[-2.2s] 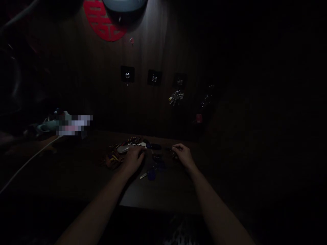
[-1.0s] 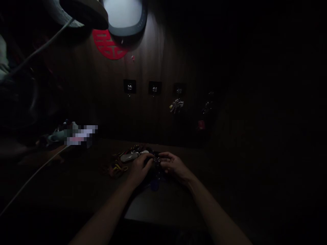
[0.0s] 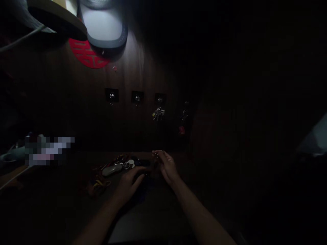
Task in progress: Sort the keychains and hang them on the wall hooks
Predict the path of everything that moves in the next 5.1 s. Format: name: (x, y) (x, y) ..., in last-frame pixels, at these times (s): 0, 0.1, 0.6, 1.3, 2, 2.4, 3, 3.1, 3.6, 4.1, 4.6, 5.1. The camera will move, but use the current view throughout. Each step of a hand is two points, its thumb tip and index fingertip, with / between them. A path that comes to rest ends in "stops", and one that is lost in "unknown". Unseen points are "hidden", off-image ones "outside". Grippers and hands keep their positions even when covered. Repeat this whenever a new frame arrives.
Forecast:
small dark brown keychain: (155, 157) (162, 152) (185, 121) (184, 117) stops
keychain with blue fobs: (141, 191) (141, 191) (141, 191) (141, 191) (141, 191) (141, 191) (141, 191) (141, 191) (141, 191) (145, 181) (143, 178) (146, 170)
left hand: (143, 175)/(147, 169) (142, 175)/(146, 170) (143, 177)/(146, 178) (142, 180)/(147, 181) (141, 181)/(146, 181) (139, 178)/(143, 178) (134, 175)/(138, 174) (134, 175)/(138, 174) (136, 175)/(140, 175) (142, 174)/(144, 176) (140, 169)/(141, 173) (141, 171)/(143, 173)
right hand: (159, 152)/(157, 152) (165, 146)/(163, 146) (184, 116)/(191, 116) (179, 119)/(187, 114) (177, 147)/(184, 141) (168, 157)/(168, 153) (150, 183)/(144, 180) (149, 186)/(144, 183) (144, 183)/(143, 184) (145, 171)/(147, 173) (147, 167)/(147, 171) (151, 161)/(151, 163)

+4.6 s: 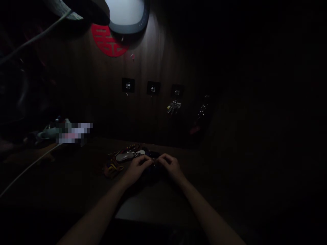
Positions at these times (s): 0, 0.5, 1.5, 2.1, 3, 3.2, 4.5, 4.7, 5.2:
keychain with blue fobs: (155, 168) (158, 162) (206, 112) (203, 115) stops
left hand: (152, 160)/(153, 164) (153, 161)/(154, 164) (154, 168)/(156, 170) (153, 168)/(156, 170) (152, 169)/(155, 169) (151, 168)/(154, 169) (137, 160)/(140, 157) (142, 161)/(146, 158) (150, 162)/(151, 158)
right hand: (158, 159)/(158, 162) (163, 154)/(163, 156) (210, 104)/(210, 105) (202, 119)/(205, 118) (169, 148)/(169, 148) (166, 150)/(165, 150) (153, 170)/(150, 165) (154, 161)/(153, 160) (152, 154)/(151, 158)

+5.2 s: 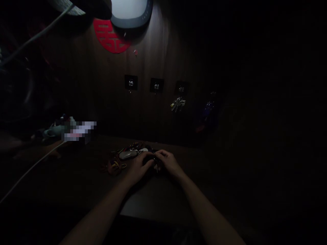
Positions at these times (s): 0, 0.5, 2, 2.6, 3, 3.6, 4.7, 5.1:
slim dark keychain with key: (156, 165) (148, 161) (156, 135) (157, 104) (157, 103) (154, 104) stops
left hand: (153, 160)/(154, 156) (147, 155)/(148, 153) (158, 126)/(157, 131) (157, 95)/(157, 99) (156, 96)/(158, 99) (153, 108)/(154, 111) (145, 147)/(147, 146) (146, 153)/(148, 151)
right hand: (155, 153)/(155, 156) (152, 158)/(149, 151) (174, 148)/(172, 150) (171, 149)/(170, 152) (171, 149)/(169, 152) (171, 149)/(169, 152) (163, 154)/(160, 148) (157, 157)/(154, 152)

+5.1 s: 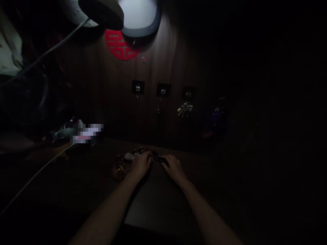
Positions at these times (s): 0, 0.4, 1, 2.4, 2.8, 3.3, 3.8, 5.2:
black car key keychain: (157, 158) (161, 157) (162, 164) (165, 164) (156, 142) (157, 118) (162, 109) (160, 110)
left hand: (151, 158)/(153, 157) (156, 158)/(160, 154) (161, 154)/(161, 155) (163, 155)/(162, 157) (157, 134)/(159, 134) (158, 111)/(156, 109) (164, 102)/(161, 97) (150, 147)/(148, 141)
right hand: (163, 163)/(159, 158) (166, 156)/(162, 154) (174, 150)/(170, 153) (168, 154)/(168, 158) (172, 152)/(170, 155) (171, 153)/(169, 156) (169, 155)/(167, 158) (166, 156)/(165, 160)

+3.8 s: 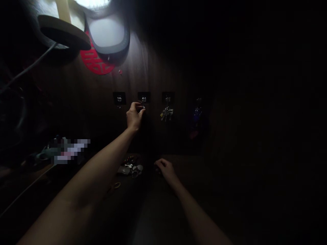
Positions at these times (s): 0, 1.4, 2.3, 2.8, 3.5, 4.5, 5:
keychain with white fob and round tag: (129, 169) (129, 169) (129, 169) (129, 169) (135, 172) (135, 176) (140, 176)
left hand: (144, 109)/(141, 105) (136, 156)/(134, 149) (122, 168)/(127, 163) (126, 175)/(132, 167) (136, 170)/(140, 168) (137, 166)/(143, 168) (139, 170)/(145, 171)
right hand: (156, 161)/(155, 165) (153, 163)/(154, 167) (151, 164)/(153, 169) (151, 166)/(152, 170) (148, 178)/(145, 173) (145, 172)/(144, 168) (149, 166)/(149, 167)

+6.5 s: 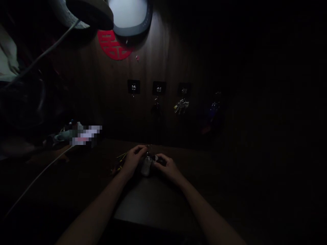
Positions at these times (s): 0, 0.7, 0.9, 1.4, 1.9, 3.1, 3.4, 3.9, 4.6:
keychain with white fob and round tag: (147, 165) (154, 127) (154, 116) stops
keychain with orange-brown cord: (119, 167) (119, 167) (119, 167) (119, 167) (119, 167) (119, 167) (119, 167) (117, 174) (114, 170)
dark keychain with shiny metal ring: (138, 150) (138, 150) (138, 150) (138, 150) (138, 150) (138, 150) (138, 150) (143, 156) (147, 155)
left hand: (147, 148)/(148, 149) (155, 114)/(154, 116) (156, 101)/(155, 103) (157, 99)/(155, 101) unknown
right hand: (154, 163)/(153, 159) (157, 164)/(153, 161) (157, 164)/(153, 162) (157, 164)/(152, 162) (157, 165)/(153, 162) (155, 163)/(152, 163) (152, 157)/(150, 157) (150, 160)/(144, 153) (152, 160)/(149, 157)

